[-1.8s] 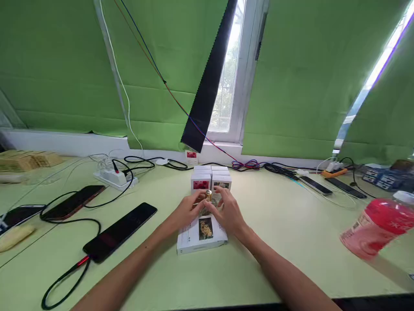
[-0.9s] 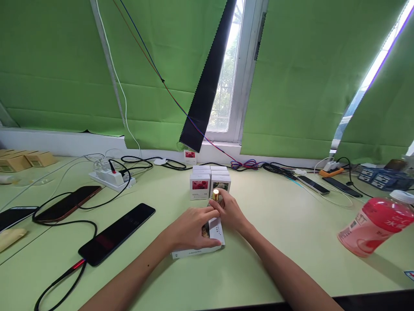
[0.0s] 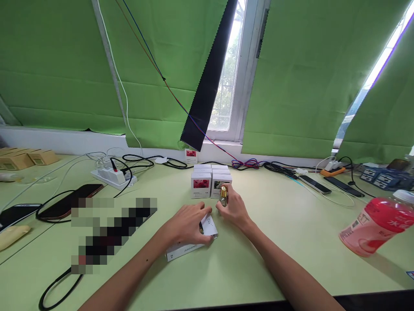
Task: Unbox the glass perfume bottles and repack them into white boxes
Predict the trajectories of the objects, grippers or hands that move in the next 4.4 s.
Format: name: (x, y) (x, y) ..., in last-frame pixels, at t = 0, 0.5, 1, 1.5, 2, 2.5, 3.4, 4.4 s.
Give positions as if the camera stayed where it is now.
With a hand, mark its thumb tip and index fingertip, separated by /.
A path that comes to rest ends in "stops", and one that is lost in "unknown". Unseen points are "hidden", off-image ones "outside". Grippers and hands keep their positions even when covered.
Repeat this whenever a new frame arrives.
white perfume box with yellow flower picture: (192, 238) (195, 226) (198, 221) (198, 220) (202, 213) stops
left hand: (211, 238)/(207, 222) (213, 233)/(205, 211) (210, 232)/(204, 215) (210, 229)/(204, 215) (215, 219)/(207, 203) (215, 217)/(211, 200) (216, 216)/(212, 198) (218, 216)/(213, 197)
right hand: (221, 202)/(220, 190) (221, 202)/(220, 186) (222, 200)/(221, 186) (223, 200)/(221, 186) (226, 189)/(228, 179) (224, 189)/(225, 182) (220, 192)/(224, 188) (215, 196)/(221, 193)

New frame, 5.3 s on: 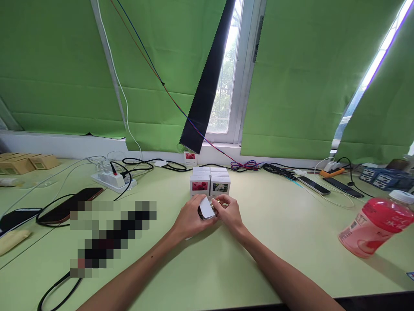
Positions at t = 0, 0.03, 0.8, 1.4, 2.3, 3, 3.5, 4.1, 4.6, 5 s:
left hand: (217, 216)/(211, 202) (217, 216)/(211, 202) (217, 215)/(210, 203) (217, 213)/(209, 203) (217, 219)/(212, 203) (215, 213)/(211, 201) (216, 208)/(206, 193) (215, 213)/(206, 196) (212, 207)/(208, 195) (212, 207)/(209, 195)
right hand: (212, 199)/(213, 203) (212, 199)/(213, 203) (212, 200)/(209, 203) (210, 203)/(208, 205) (210, 206)/(207, 202) (210, 204)/(204, 203) (215, 196)/(212, 195) (215, 201)/(216, 192) stops

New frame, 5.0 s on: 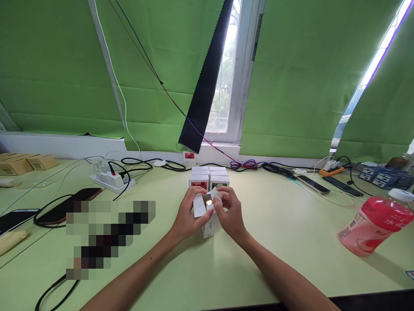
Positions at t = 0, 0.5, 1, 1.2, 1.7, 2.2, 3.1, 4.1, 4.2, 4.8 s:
left hand: (211, 207)/(208, 195) (204, 202)/(206, 203) (207, 201)/(209, 193) (208, 202)/(209, 192) (211, 204)/(209, 188) (211, 205)/(209, 188) (209, 201)/(207, 189) (207, 202)/(207, 197) (207, 203)/(207, 197) (208, 204)/(202, 184)
right hand: (215, 199)/(217, 194) (215, 198)/(215, 195) (215, 197)/(215, 195) (216, 196)/(216, 194) (222, 194)/(213, 197) (222, 194)/(207, 199) (220, 193)/(208, 198) (212, 199)/(208, 196) stops

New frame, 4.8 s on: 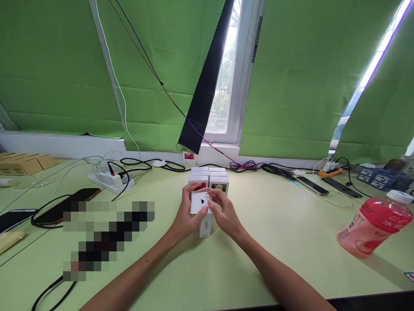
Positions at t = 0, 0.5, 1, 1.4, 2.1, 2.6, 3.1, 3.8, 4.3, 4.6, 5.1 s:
left hand: (207, 205)/(201, 185) (206, 203)/(200, 179) (204, 201)/(209, 190) (203, 203)/(210, 196) (202, 201)/(206, 197) (201, 197)/(196, 196) (200, 196)/(200, 195) (201, 194)/(200, 199) (202, 194)/(201, 190) (204, 197)/(208, 195) (205, 197)/(209, 194)
right hand: (209, 201)/(207, 196) (206, 201)/(206, 197) (217, 192)/(214, 200) (212, 193)/(214, 203) (213, 193)/(212, 200) (217, 191)/(215, 198) (218, 191)/(215, 197) (217, 191)/(217, 187) (216, 192)/(211, 193) (215, 193)/(210, 194) (214, 193)/(207, 192)

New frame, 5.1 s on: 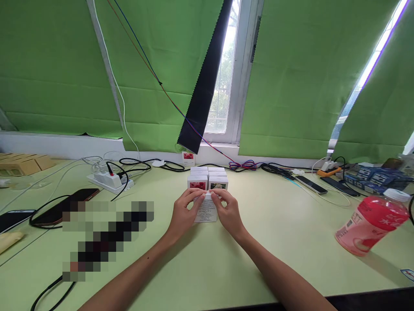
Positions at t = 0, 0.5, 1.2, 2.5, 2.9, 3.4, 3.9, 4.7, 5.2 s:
left hand: (204, 197)/(208, 194) (204, 196)/(208, 196) (204, 197)/(208, 196) (202, 194)/(204, 195) (200, 194)/(204, 196) (194, 189)/(200, 190) (199, 192)/(199, 191) (202, 195)/(202, 196) (203, 197)/(208, 189)

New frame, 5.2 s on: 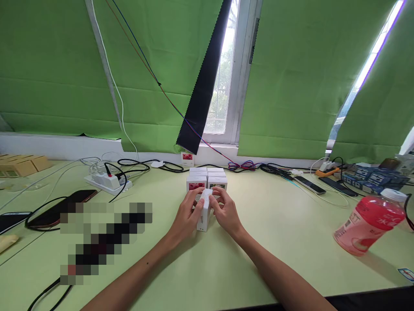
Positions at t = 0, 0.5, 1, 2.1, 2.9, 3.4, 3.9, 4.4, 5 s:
white perfume box with yellow flower picture: (204, 210) (207, 212) (208, 211) (209, 209) (210, 218) (208, 213) (206, 209) (202, 202) (193, 196)
left hand: (202, 199)/(207, 190) (200, 198)/(210, 194) (203, 208)/(210, 192) (207, 201)/(209, 191) (211, 207)/(212, 198) (211, 208)/(210, 194) (209, 211)/(212, 192) (200, 203)/(203, 187) (192, 198)/(193, 183)
right hand: (211, 196)/(210, 190) (211, 193)/(206, 192) (206, 200)/(203, 190) (213, 193)/(210, 190) (212, 194)/(210, 200) (213, 194)/(209, 195) (210, 197)/(208, 193) (210, 196)/(212, 189) (214, 193)/(215, 189)

